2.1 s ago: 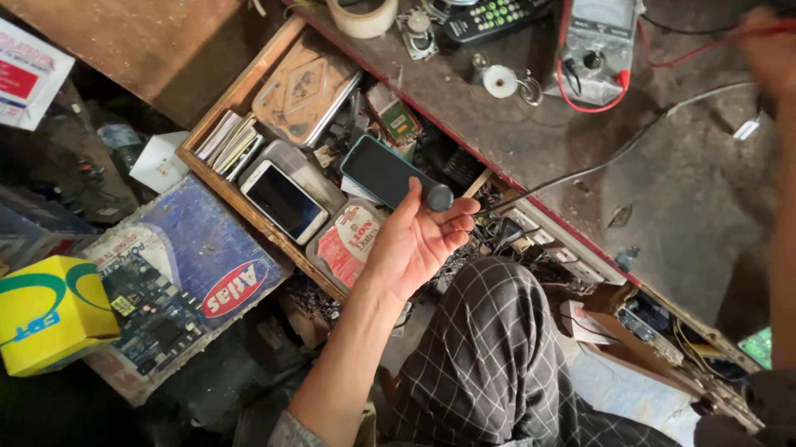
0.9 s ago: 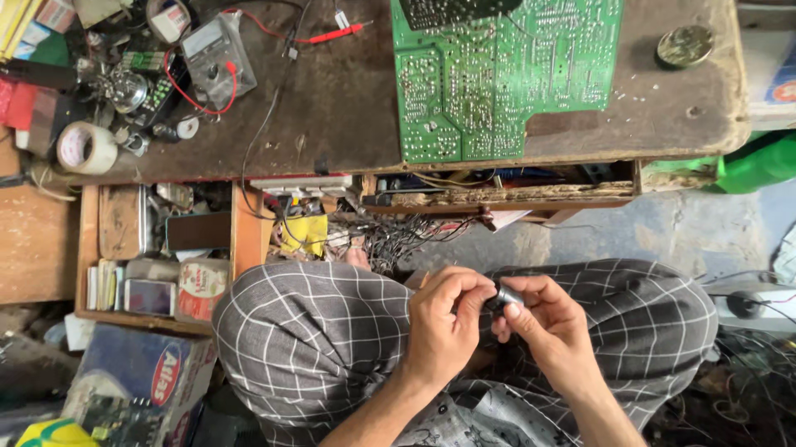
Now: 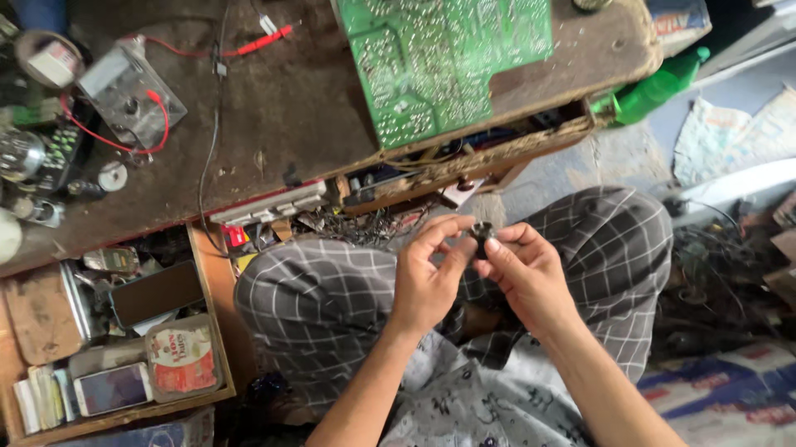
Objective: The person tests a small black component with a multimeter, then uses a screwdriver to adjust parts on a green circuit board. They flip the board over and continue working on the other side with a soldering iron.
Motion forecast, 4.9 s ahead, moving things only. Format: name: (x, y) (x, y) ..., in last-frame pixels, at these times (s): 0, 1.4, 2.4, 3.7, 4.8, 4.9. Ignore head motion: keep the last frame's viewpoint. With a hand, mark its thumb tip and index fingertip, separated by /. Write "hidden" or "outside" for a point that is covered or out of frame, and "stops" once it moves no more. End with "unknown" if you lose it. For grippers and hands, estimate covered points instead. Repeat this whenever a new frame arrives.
black cylindrical capacitor: (483, 238) (354, 248) (329, 251) (230, 320) (376, 261) (402, 256)
left hand: (470, 240)/(470, 219) (345, 247)/(336, 227) (341, 254)/(324, 236) (218, 332)/(233, 327) (403, 249)/(393, 254) (433, 240)/(419, 256)
right hand: (496, 243)/(500, 235) (795, 175)/outside (689, 161)/(703, 149) (652, 164)/(702, 87) (652, 139)/(689, 48) (656, 131)/(721, 45)

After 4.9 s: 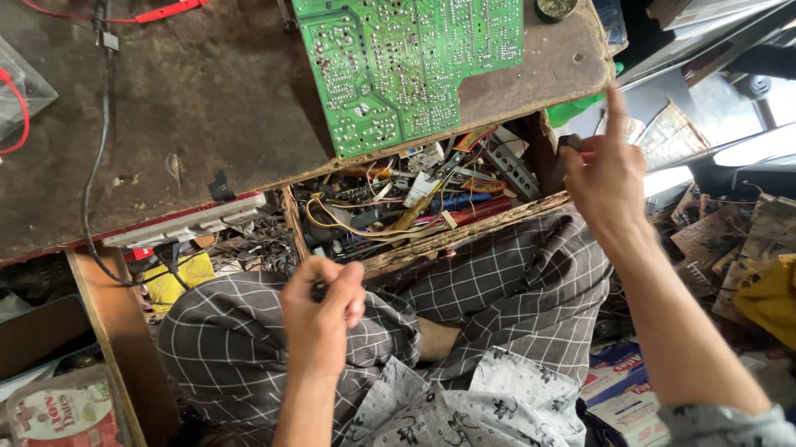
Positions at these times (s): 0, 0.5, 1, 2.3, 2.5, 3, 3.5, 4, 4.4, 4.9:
black cylindrical capacitor: (320, 291) (473, 216) hidden (468, 240) (469, 241) (460, 267) (469, 261) stops
flat metal scraper blade: (571, 144) (484, 234) (470, 263) (525, 255) (526, 265) (527, 276) (510, 253) (504, 253) (510, 238) (499, 249)
left hand: (354, 271)/(339, 288) (483, 223)/(477, 217) (436, 216)/(437, 216) (465, 237)/(462, 230) (469, 247)/(465, 231) (467, 279)/(456, 261) (471, 268)/(468, 256) (476, 268)/(472, 255) (473, 269)/(471, 258) (469, 267)/(467, 257)
right hand: (566, 155)/(622, 82) (498, 215)/(535, 139) (520, 296)/(482, 258) (522, 258)/(524, 248) (515, 260)/(517, 251) (518, 273)/(519, 261) (523, 263)/(514, 246) (504, 253)/(506, 240) (508, 248)/(512, 239) (501, 250)/(504, 240)

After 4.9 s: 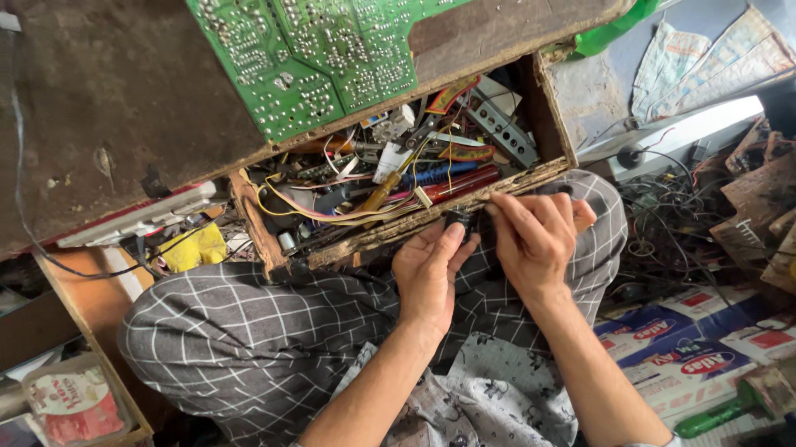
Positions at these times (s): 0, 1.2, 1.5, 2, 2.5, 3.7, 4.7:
flat metal scraper blade: (488, 206) (481, 215) (492, 217) (513, 221) (518, 222) (483, 217) hidden
left hand: (455, 226)/(456, 214) (455, 230)/(456, 218) (454, 230)/(453, 218) (455, 231)/(443, 224) (468, 240)/(455, 219) (467, 236)/(458, 222) (473, 239)/(466, 222)
right hand: (492, 206)/(493, 195) (484, 210)/(489, 201) (488, 202)/(493, 190) (505, 210)/(514, 201) (514, 219)/(522, 208) (490, 214)/(488, 203) (500, 213)/(499, 203)

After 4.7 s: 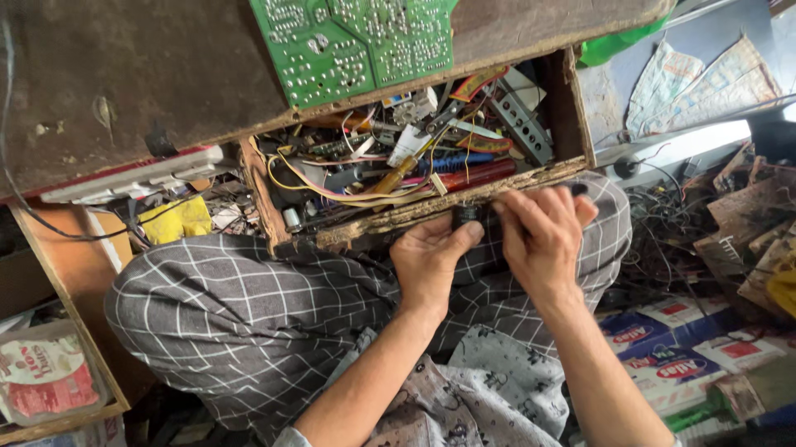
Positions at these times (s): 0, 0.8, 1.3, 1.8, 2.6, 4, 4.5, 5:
black cylindrical capacitor: (466, 216) (467, 215) (473, 223) (471, 214) (472, 215) (475, 216) (481, 226) (474, 224)
flat metal scraper blade: hidden (498, 205) (509, 190) (492, 200) (493, 200) (496, 198) (542, 211) (550, 221)
left hand: (473, 228)/(466, 210) (480, 225)/(455, 218) (480, 236)/(463, 219) (475, 226)/(463, 207) (477, 230)/(464, 212) (477, 229)/(466, 212) (468, 230)/(469, 207) (472, 230)/(482, 214)
right hand: (503, 202)/(503, 192) (498, 206)/(502, 197) (510, 197)/(517, 187) (496, 207)/(501, 192) (497, 205)/(500, 192) (503, 204)/(504, 193) (527, 209)/(532, 199) (532, 211)/(536, 203)

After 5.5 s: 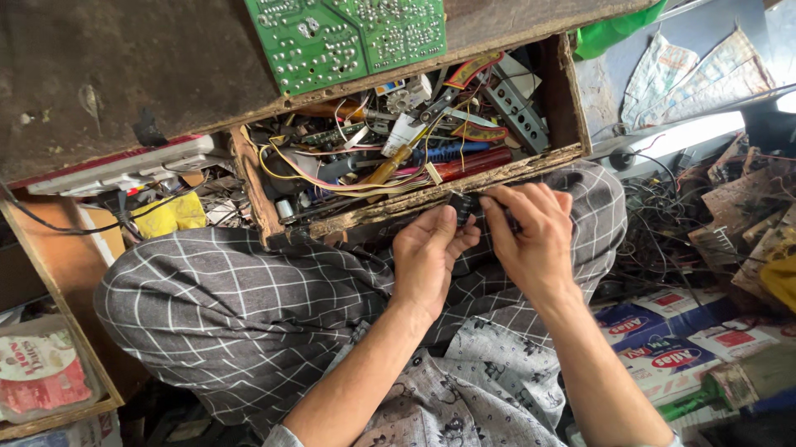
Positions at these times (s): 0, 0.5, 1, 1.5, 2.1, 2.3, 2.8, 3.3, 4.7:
black cylindrical capacitor: (461, 209) (462, 210) (464, 208) (464, 207) (446, 201) (446, 205) (446, 205) (396, 178) (361, 151)
flat metal scraper blade: (495, 206) (483, 203) (505, 186) (528, 168) (508, 211) (488, 215) (475, 195) (549, 179) (540, 131)
left hand: (448, 211)/(464, 210) (450, 213)/(465, 211) (450, 212)/(465, 210) (456, 212)/(468, 210) (455, 210)/(446, 199) (452, 214)/(443, 205) (452, 216)/(440, 207) (411, 194)/(380, 169) (361, 162)/(350, 126)
right hand: (489, 199)/(494, 188) (488, 198)/(489, 188) (494, 199)/(497, 188) (524, 179)/(529, 174) (496, 199)/(502, 193) (479, 204)/(484, 194) (475, 194)/(473, 178) (581, 171)/(588, 152) (537, 149)/(543, 110)

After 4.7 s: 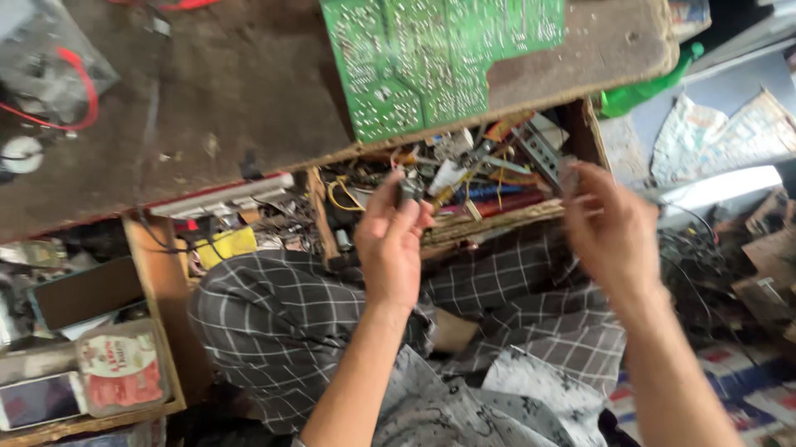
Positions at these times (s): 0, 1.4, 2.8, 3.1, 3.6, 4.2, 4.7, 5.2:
black cylindrical capacitor: (409, 194) (565, 63) (403, 393) (257, 409) (443, 319) (453, 263) (424, 232) (409, 194)
large green and tan circuit board: (429, 56) (440, 15) (316, 159) (224, 155) (222, 144) (221, 143) (217, 136) (228, 122)
left hand: (409, 203)/(401, 173) (357, 78)/(348, 44) (473, 268)/(400, 198) (369, 225)/(309, 188) (208, 215)/(172, 163) (213, 222)/(174, 174) (233, 223)/(196, 174) (236, 209)/(194, 166)
right hand: (567, 196)/(571, 163) (579, 78)/(569, 52) (402, 398)/(401, 341) (286, 437)/(274, 365) (451, 342)/(438, 301) (456, 283)/(459, 247) (436, 243)/(433, 217) (419, 213)/(420, 183)

